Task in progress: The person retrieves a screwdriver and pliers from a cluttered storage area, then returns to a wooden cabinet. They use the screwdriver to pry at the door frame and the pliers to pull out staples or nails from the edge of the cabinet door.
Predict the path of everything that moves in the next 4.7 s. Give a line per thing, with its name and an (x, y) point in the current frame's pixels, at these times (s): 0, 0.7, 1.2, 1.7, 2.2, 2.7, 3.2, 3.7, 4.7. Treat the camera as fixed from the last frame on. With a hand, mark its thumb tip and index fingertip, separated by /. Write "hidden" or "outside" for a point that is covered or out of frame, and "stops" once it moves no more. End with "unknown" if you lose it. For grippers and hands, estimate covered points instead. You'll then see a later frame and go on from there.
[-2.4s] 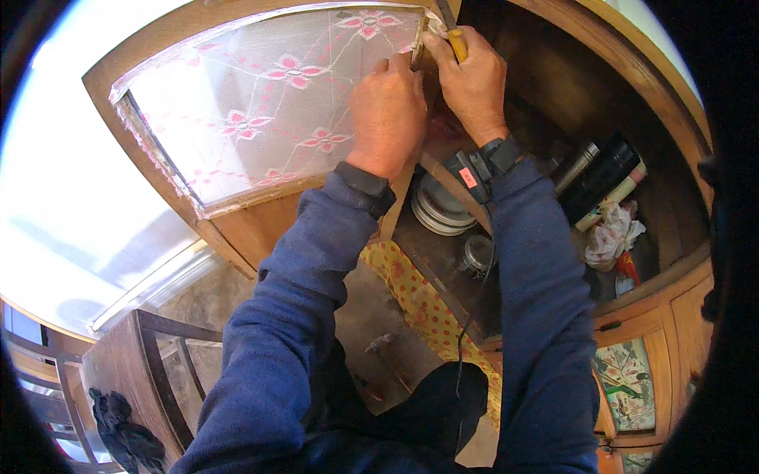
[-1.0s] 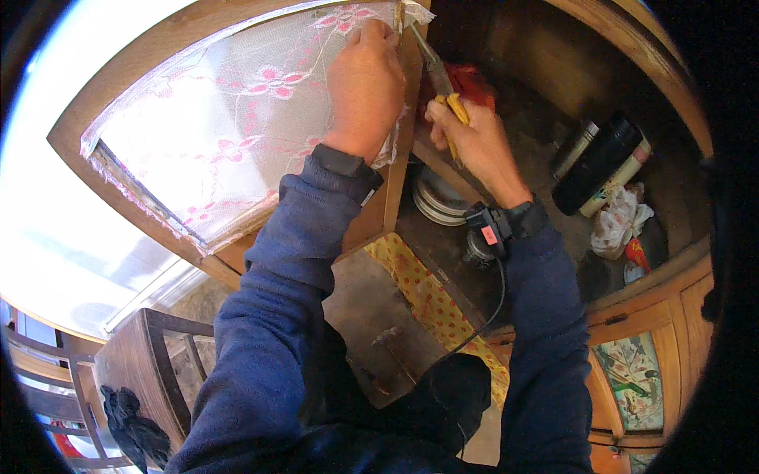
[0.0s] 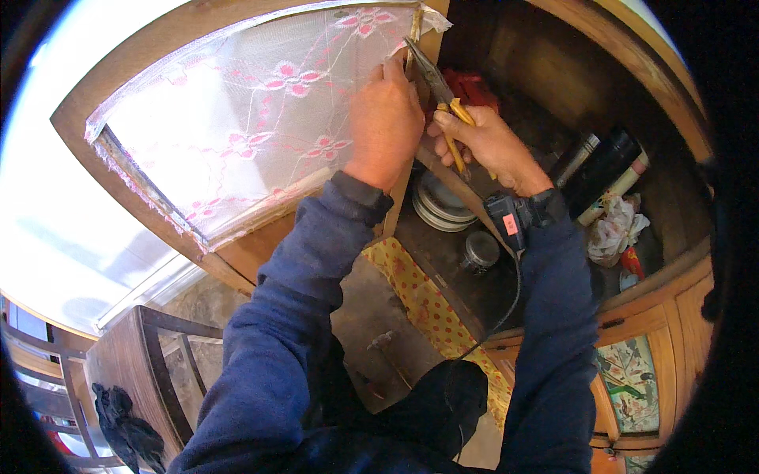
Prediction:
yellow-handled long-nose pliers: (446, 101) (436, 108) (432, 109) (414, 106) (409, 107) (402, 107) (413, 107) (418, 107) (420, 96)
left hand: (411, 87)/(402, 57) (91, 144)/(32, 154) (98, 169)/(117, 162) (96, 174)/(116, 166) stops
right hand: (436, 114)/(432, 136) (423, 122)/(415, 143) (420, 120)/(409, 138) (400, 115)/(390, 134) (399, 111)/(385, 127) (387, 108)/(374, 127) (398, 112)/(389, 128) (410, 120)/(393, 128) (416, 109)/(401, 130)

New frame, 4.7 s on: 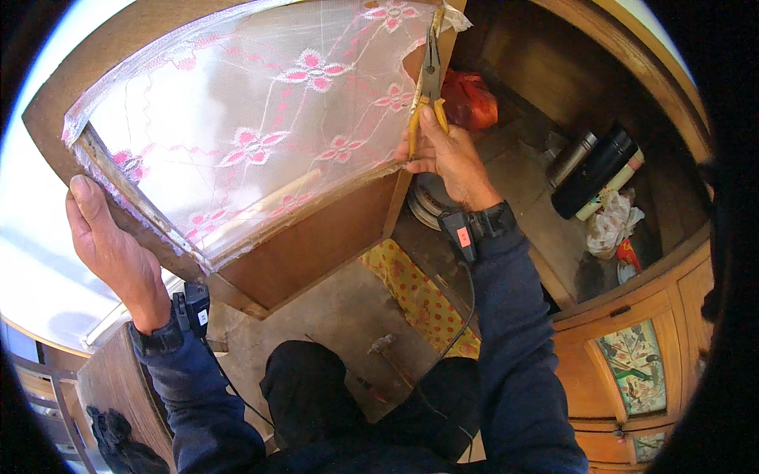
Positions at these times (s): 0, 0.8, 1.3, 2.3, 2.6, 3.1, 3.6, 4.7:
yellow-handled long-nose pliers: (429, 96) (422, 97) (425, 108) (425, 107) (426, 107) (425, 104) (418, 106) (415, 105)
right hand: (426, 109)/(409, 130) (417, 111)/(393, 135) (418, 123)/(395, 144) (417, 126)/(396, 144) (419, 123)/(399, 141) (421, 117)/(397, 140) (410, 118)/(387, 145) (407, 116)/(379, 139)

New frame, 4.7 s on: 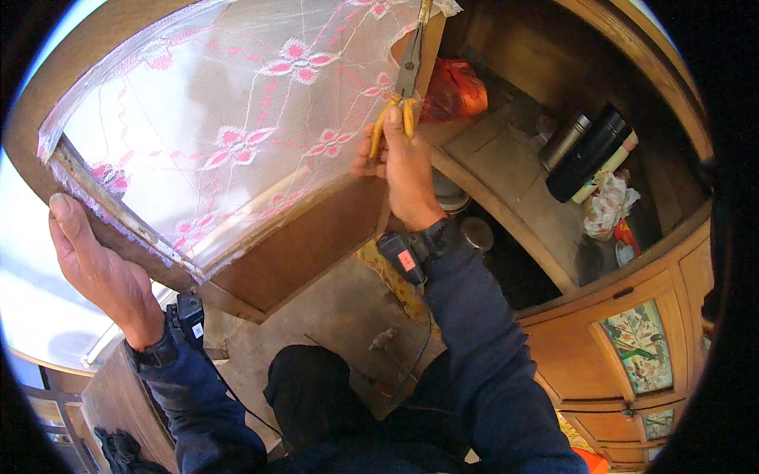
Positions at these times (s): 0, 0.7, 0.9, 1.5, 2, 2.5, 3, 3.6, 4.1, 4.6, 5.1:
yellow-handled long-nose pliers: (402, 96) (415, 94) (408, 95) (417, 94) (418, 94) (410, 94) (404, 95) (420, 86) (413, 88) stops
right hand: (395, 107)/(368, 132) (402, 105)/(390, 132) (394, 105)/(383, 134) (410, 109)/(388, 130) (407, 106)/(395, 131) (393, 108)/(379, 136) (387, 112)/(368, 132) (419, 96)/(398, 114) (401, 102)/(389, 126) stops

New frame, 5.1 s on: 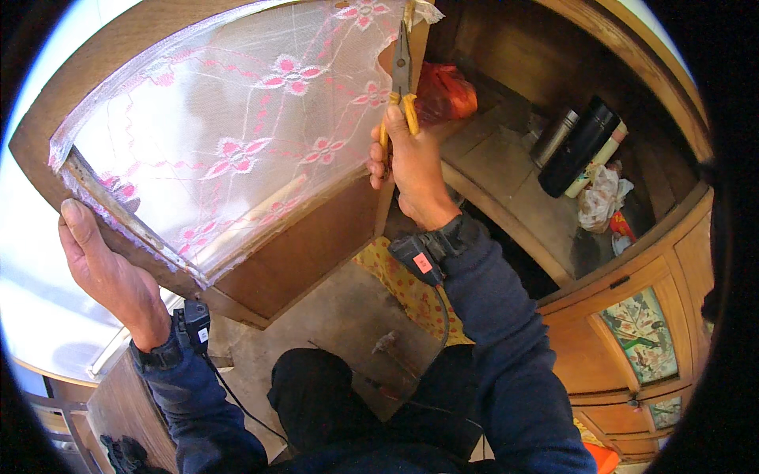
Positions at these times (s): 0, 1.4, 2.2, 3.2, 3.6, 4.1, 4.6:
yellow-handled long-nose pliers: (401, 94) (401, 97) (475, 49) (440, 10) (454, 5) (457, 48) (472, 170)
left hand: (72, 210)/(90, 196) (72, 207)/(92, 196) (72, 201)/(92, 190) (77, 201)/(93, 187) (77, 201)/(92, 184) (142, 186)/(115, 182) (393, 54)/(378, 41)
right hand: (389, 107)/(378, 135) (389, 110)/(378, 134) (440, 67)/(432, 71) (421, 23)/(431, 23) (427, 20)/(432, 26) (430, 67)/(428, 67) (453, 192)/(450, 197)

